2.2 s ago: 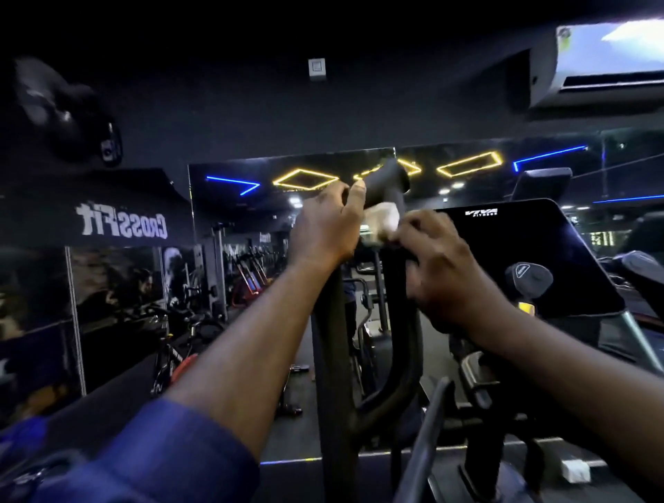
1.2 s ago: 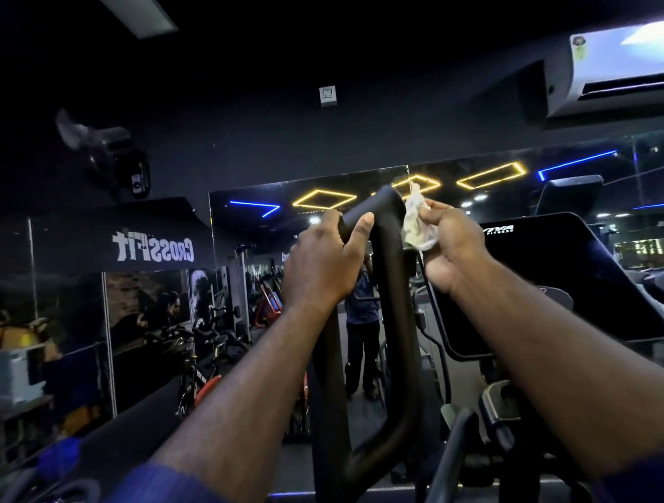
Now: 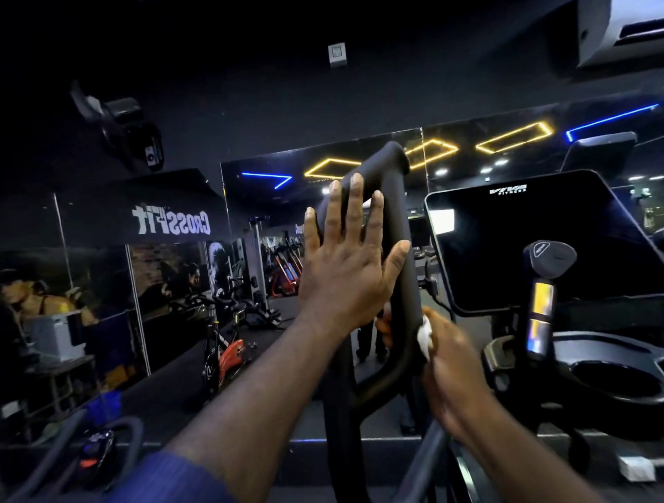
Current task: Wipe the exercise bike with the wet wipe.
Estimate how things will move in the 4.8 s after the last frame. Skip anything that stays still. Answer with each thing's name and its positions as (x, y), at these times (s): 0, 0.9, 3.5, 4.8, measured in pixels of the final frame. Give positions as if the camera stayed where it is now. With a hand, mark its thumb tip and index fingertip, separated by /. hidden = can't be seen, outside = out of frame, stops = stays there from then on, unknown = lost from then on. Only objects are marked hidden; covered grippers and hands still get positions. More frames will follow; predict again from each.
white wet wipe: (424, 337) (399, 431) (452, 254) (433, 242)
left hand: (400, 244)/(373, 192) (446, 339)/(448, 325) (423, 248)/(450, 264) (431, 248)/(445, 259)
right hand: (419, 316)/(393, 310) (420, 407)/(420, 413) (465, 277)/(457, 262) (439, 247)/(436, 220)

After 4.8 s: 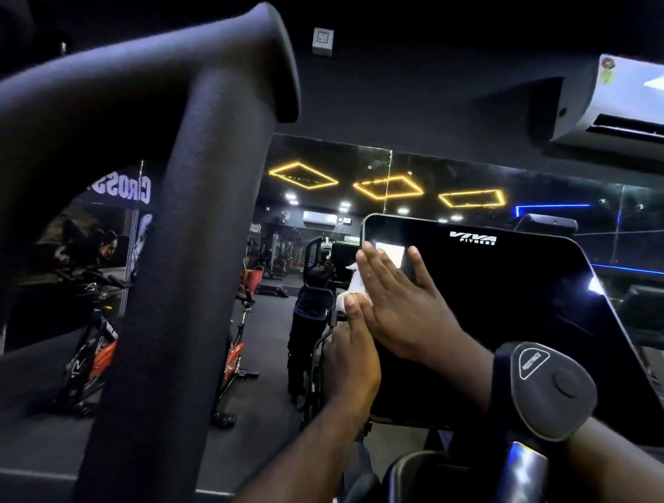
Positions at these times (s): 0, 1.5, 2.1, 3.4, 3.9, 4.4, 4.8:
white wet wipe: (355, 285) (372, 231) (409, 269) (393, 230) (394, 225) (396, 217) (439, 218)
left hand: (346, 294)/(369, 313) (354, 295)/(369, 331) (388, 294)/(361, 289) (368, 209)/(376, 238) (365, 207)/(379, 237) (372, 206)/(379, 238) (416, 215)/(363, 211)
right hand: (361, 296)/(368, 252) (371, 234)/(389, 205) (427, 269)/(443, 232) (394, 237)/(405, 232) (389, 232)/(401, 200) (385, 235)/(380, 216) (425, 239)/(429, 214)

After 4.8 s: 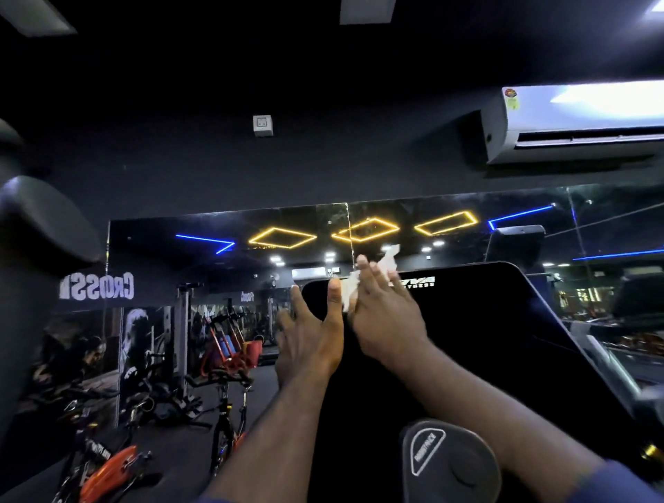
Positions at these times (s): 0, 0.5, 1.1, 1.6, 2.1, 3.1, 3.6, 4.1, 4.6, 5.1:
white wet wipe: (366, 274) (423, 291) (419, 285) (426, 284) (431, 291) (503, 265) (475, 305) (537, 384) (626, 434) (530, 479)
left hand: (333, 281)/(293, 283) (410, 241)/(381, 257) (415, 238)/(388, 259) (415, 242)/(384, 252) (426, 245)/(391, 260) (449, 256)/(426, 265) (441, 263)/(427, 270) (466, 328)/(451, 286) (416, 409)/(413, 350) (360, 420)/(313, 376)
right hand: (354, 300)/(359, 271) (408, 307)/(417, 273) (442, 290)/(426, 273) (436, 301)/(438, 303) (466, 306)/(455, 301) (462, 263)/(504, 261) (433, 320)/(465, 294) (496, 412)/(538, 371) (565, 444)/(643, 435) outside/(539, 459)

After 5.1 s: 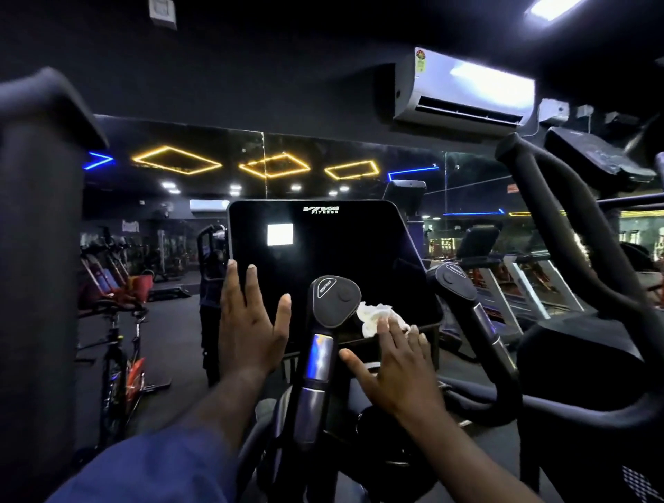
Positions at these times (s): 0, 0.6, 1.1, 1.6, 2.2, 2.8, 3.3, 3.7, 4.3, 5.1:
white wet wipe: (379, 318) (307, 314) (288, 317) (282, 294) (318, 258) (281, 236) (282, 262) (358, 213) (305, 278) (307, 332)
left hand: (282, 296)/(246, 270) (244, 293)/(223, 277) (244, 292)/(226, 275) (246, 292)/(227, 272) (242, 292)/(228, 270) (242, 290)/(229, 271) (240, 290)/(231, 273) (243, 291)/(228, 272) (253, 289)/(229, 273) (254, 289)/(228, 274)
right hand: (353, 353)/(386, 314) (283, 364)/(298, 326) (252, 392)/(264, 327) (343, 279)/(319, 262) (274, 288)/(287, 264) (261, 252)/(268, 228) (259, 285)/(261, 264) (318, 216)/(340, 204) (308, 313)/(317, 285) (323, 352)/(326, 360)

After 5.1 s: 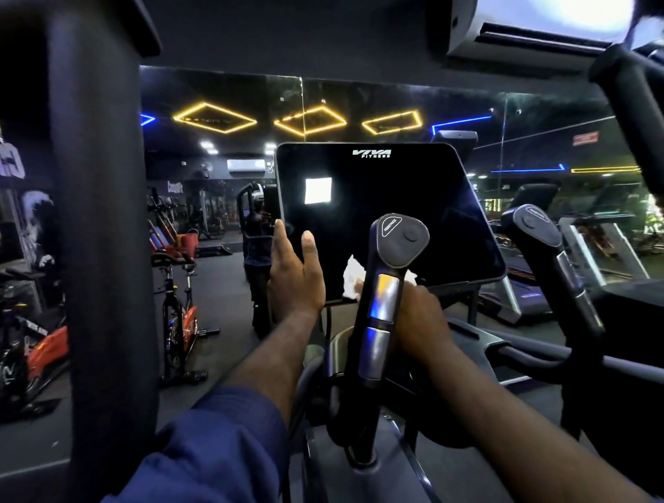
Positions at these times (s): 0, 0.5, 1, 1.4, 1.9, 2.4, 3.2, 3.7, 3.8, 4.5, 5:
white wet wipe: (360, 278) (427, 335) (445, 324) (476, 342) (447, 370) (398, 418) hidden hidden hidden hidden hidden
left hand: (305, 234)/(277, 218) (317, 286)/(315, 307) (356, 327)/(361, 335) (373, 337)/(378, 352) (351, 271)/(409, 325) (365, 389)/(379, 394) unknown
right hand: (377, 298)/(379, 307) (377, 364)/(380, 373) (396, 323)/(407, 317) (423, 354)/(434, 355) (390, 370)/(383, 355) (401, 432)/(391, 407) unknown

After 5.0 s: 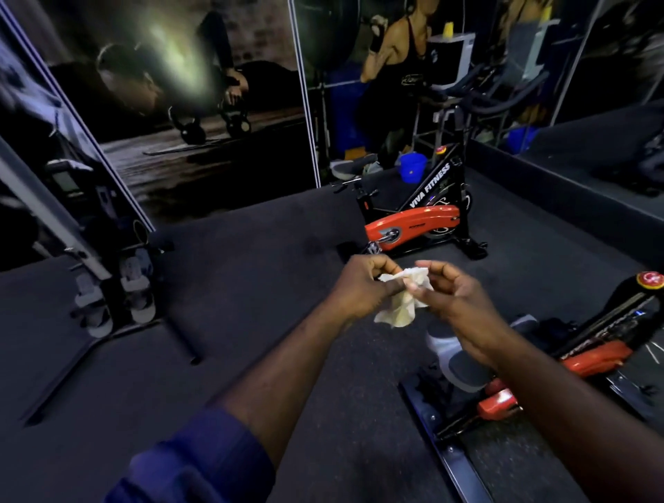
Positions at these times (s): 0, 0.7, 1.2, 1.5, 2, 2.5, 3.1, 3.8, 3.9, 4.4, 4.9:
white wet wipe: (404, 294) (495, 304) (487, 355) (473, 357) (460, 361) (483, 340) (458, 353) (484, 356) (477, 360) (503, 324) (509, 318)
left hand: (404, 281)/(398, 281) (488, 290)/(482, 291) (480, 328)/(468, 334) (482, 326)/(472, 336) stops
right hand: (412, 289)/(414, 272) (503, 303)/(501, 298) (485, 370)/(496, 352) (451, 360)/(473, 354) (417, 352)/(460, 360) (455, 324)/(491, 339) (413, 340)/(458, 355) (463, 346)/(494, 360) (444, 350)/(487, 367) (470, 307)/(514, 323) (484, 309)/(519, 329)

